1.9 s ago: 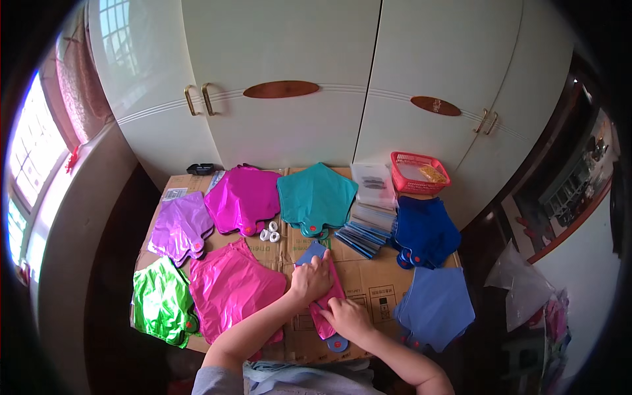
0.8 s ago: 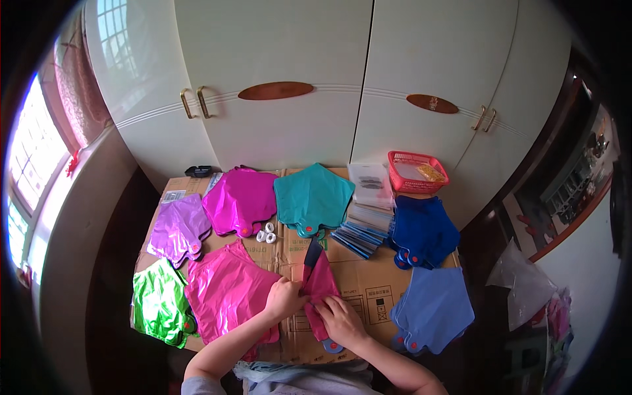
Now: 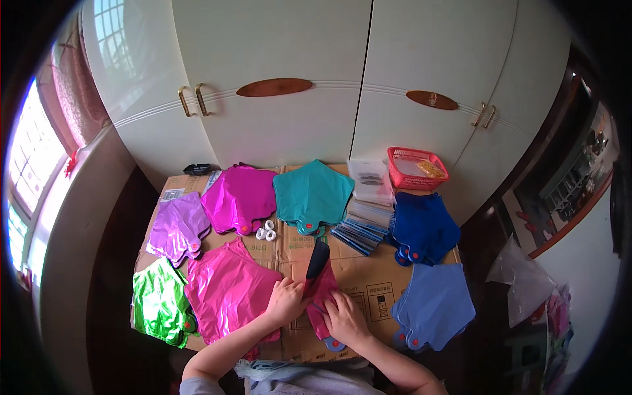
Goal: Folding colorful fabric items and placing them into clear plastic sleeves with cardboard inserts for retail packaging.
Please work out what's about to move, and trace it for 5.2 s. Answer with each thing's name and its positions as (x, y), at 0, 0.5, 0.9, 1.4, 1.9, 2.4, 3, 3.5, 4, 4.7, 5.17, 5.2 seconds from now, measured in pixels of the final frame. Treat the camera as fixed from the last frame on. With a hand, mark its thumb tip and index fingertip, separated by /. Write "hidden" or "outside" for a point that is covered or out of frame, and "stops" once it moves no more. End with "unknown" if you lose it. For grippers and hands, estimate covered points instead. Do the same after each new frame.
pink and blue foil balloon bundle: (321, 288) (322, 296) (325, 305) (334, 314) (335, 317) (336, 319) (335, 318) (334, 320) (334, 320) (330, 335) (334, 343) (335, 339)
left hand: (312, 300)/(302, 292) (307, 301)/(306, 295) (305, 307)/(313, 299) (306, 313)/(314, 303) (305, 314)/(315, 302) (301, 320)/(312, 304) (300, 321)/(316, 310) (300, 323)/(315, 312) (305, 338)/(320, 320) (305, 363)/(314, 339) (309, 353)/(308, 346) (310, 349)/(306, 341)
right hand: (324, 314)/(327, 299) (325, 313)/(331, 298) (325, 313)/(330, 298) (324, 321)/(334, 295) (339, 298)/(332, 291) (339, 297)/(332, 293) (342, 298)/(332, 292) (341, 311)/(326, 307) (341, 312)/(326, 307) (351, 365)/(329, 326) (347, 346)/(347, 336) (345, 342)/(349, 332)

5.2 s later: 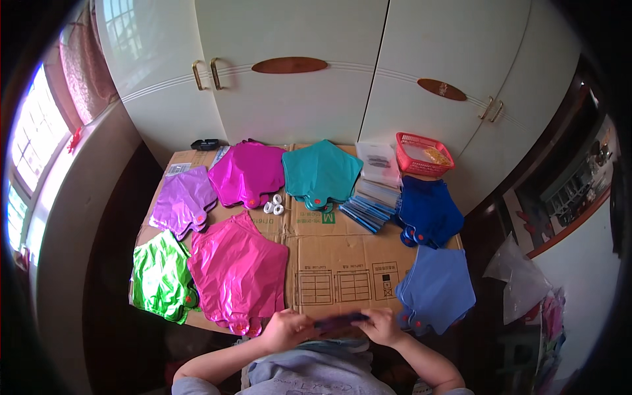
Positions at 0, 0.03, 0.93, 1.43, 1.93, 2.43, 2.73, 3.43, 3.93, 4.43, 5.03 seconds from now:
pink and blue foil balloon bundle: (339, 321) (339, 316) (331, 302) (329, 300) (332, 292) (333, 284) (337, 285) (339, 287) (339, 288) (332, 294) (329, 295)
left hand: (313, 331)/(312, 323) (314, 326)/(311, 318) (310, 301)/(309, 302) (308, 299)/(308, 296) (312, 290)/(312, 284) (316, 276)/(308, 271) (318, 279)/(309, 273) (315, 285)/(315, 280) (315, 288)/(316, 282) (313, 294)/(317, 285) (311, 297)/(318, 283)
right hand: (351, 324)/(352, 314) (350, 319)/(354, 310) (353, 291)/(352, 282) (345, 293)/(345, 290) (346, 277)/(345, 281) (342, 265)/(340, 265) (346, 263)/(342, 261) (346, 262)/(344, 258) (346, 267)/(347, 266) (339, 277)/(339, 276) (340, 286)/(339, 277)

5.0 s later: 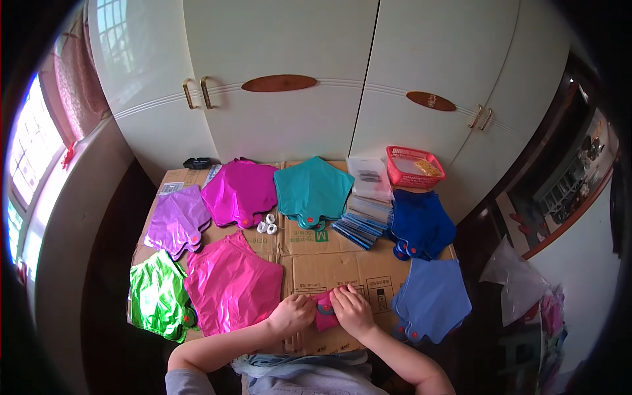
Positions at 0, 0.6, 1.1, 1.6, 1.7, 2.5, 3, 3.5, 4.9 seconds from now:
pink and blue foil balloon bundle: (325, 311) (322, 312) (322, 311) (323, 314) (324, 314) (328, 333) (332, 295) (315, 296) (321, 295)
cardboard insert with blue flap: hidden hidden hidden hidden hidden (341, 268) (319, 289) (324, 290) (327, 290)
left hand: (307, 313)/(314, 300) (298, 319)/(307, 301) (336, 256)/(343, 249) (345, 242)/(341, 244) (346, 240)/(343, 240) (308, 291)/(316, 287) (287, 324)/(289, 314) (298, 331)/(300, 308) (302, 340)/(318, 312)
right hand: (335, 301)/(333, 293) (332, 313)/(334, 296) (326, 324)/(324, 299) (325, 325)/(325, 300) (325, 325)/(324, 300) (328, 356)/(331, 321) (335, 291)/(336, 288) (316, 292)/(324, 284) (334, 311)/(317, 276)

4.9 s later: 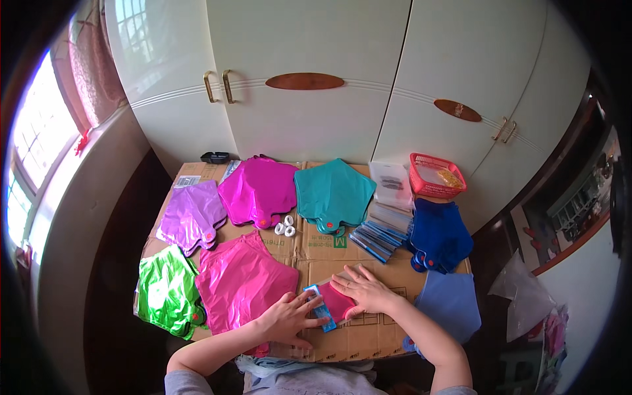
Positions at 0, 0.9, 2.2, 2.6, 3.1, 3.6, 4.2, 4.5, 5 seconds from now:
small white ribbon roll: (289, 231) (300, 235) (334, 284) (329, 285) hidden hidden hidden hidden hidden
left hand: (311, 345)/(331, 319) (343, 359)/(348, 320) (340, 358)/(346, 324) (339, 358)/(348, 324) (341, 358)/(348, 324) (339, 358)/(347, 322) (331, 342)/(345, 322) stops
right hand: (346, 318)/(332, 281) (302, 236)/(304, 234) (342, 299)/(348, 294) (334, 287)/(338, 278) (341, 303)/(339, 297) (343, 295)/(347, 294) (308, 276)/(303, 257) (309, 277)/(309, 257) (321, 291)/(313, 281)

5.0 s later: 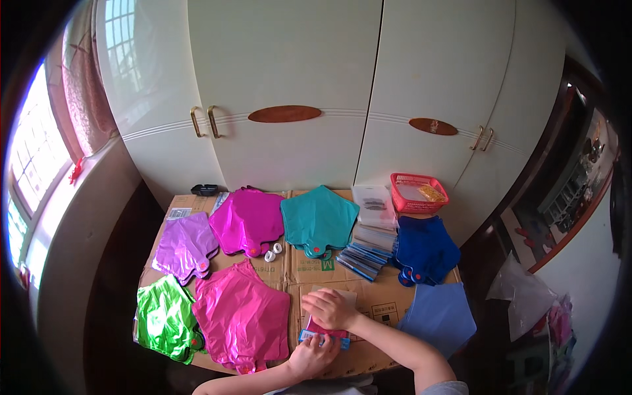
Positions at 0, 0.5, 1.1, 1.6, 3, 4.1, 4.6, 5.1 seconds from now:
pink and blue foil balloon bundle: (326, 326) (330, 323) (328, 323) (328, 323) (328, 337) (331, 342) (333, 341) (334, 332)
cardboard insert with blue flap: (329, 317) (331, 312) (329, 314) (329, 313) (333, 327) (338, 333) (341, 333) (338, 323)
clear plastic sleeve: hidden (376, 202) (374, 212) (374, 214) (380, 320) (353, 315) (356, 305) (350, 300)
left hand: (329, 359)/(336, 339) (328, 357)/(338, 338) (326, 360)/(337, 339) (327, 354)/(337, 339) (323, 363)/(336, 349) (327, 367)/(340, 361) (332, 365)/(342, 359) (332, 355)/(346, 347)
right hand: (312, 312)/(304, 303) (371, 224)/(372, 210) (377, 228)/(380, 228) (380, 227)/(382, 225) (374, 322)/(375, 318) (343, 332)/(347, 334) (336, 324)/(338, 325) (347, 318)/(350, 306)

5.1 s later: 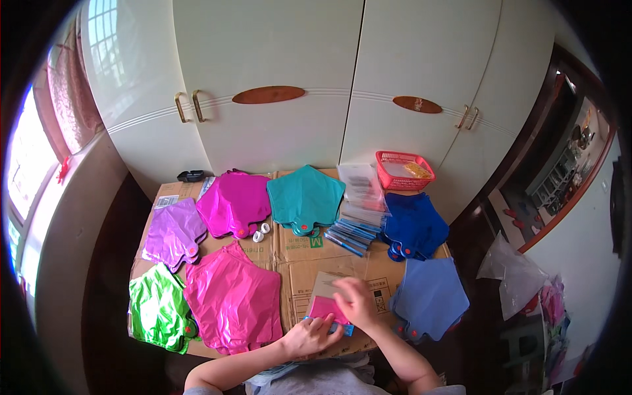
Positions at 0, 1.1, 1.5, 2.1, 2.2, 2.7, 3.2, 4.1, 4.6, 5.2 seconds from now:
pink and blue foil balloon bundle: (327, 310) (336, 290) (327, 293) (325, 290) (326, 291) (320, 292) (317, 290) (316, 286) (315, 289) (314, 307)
cardboard insert with blue flap: (331, 301) (337, 279) (329, 279) (326, 275) (327, 276) (319, 281) (316, 276) (313, 272) (316, 275) (322, 295)
clear plastic sleeve: (341, 276) (340, 265) (330, 268) (327, 266) (327, 267) (319, 273) (315, 271) (313, 270) (316, 274) (322, 295)
left hand: (326, 334)/(340, 325) (311, 312)/(303, 294) (303, 305)/(306, 307) (302, 305)/(303, 310) (305, 307)/(305, 309) (309, 311)/(309, 306) (308, 310)/(307, 303) (306, 308)/(306, 307) (309, 313)/(310, 304) (298, 323)/(303, 316)
right hand: (340, 295)/(341, 283) (353, 312)/(346, 307) (344, 316)/(336, 309) (345, 309)/(340, 304) (345, 308)/(339, 305) (346, 307)/(340, 304) (341, 306)/(338, 302) (339, 305)/(338, 301) (330, 312)/(333, 310) (368, 279)/(360, 268)

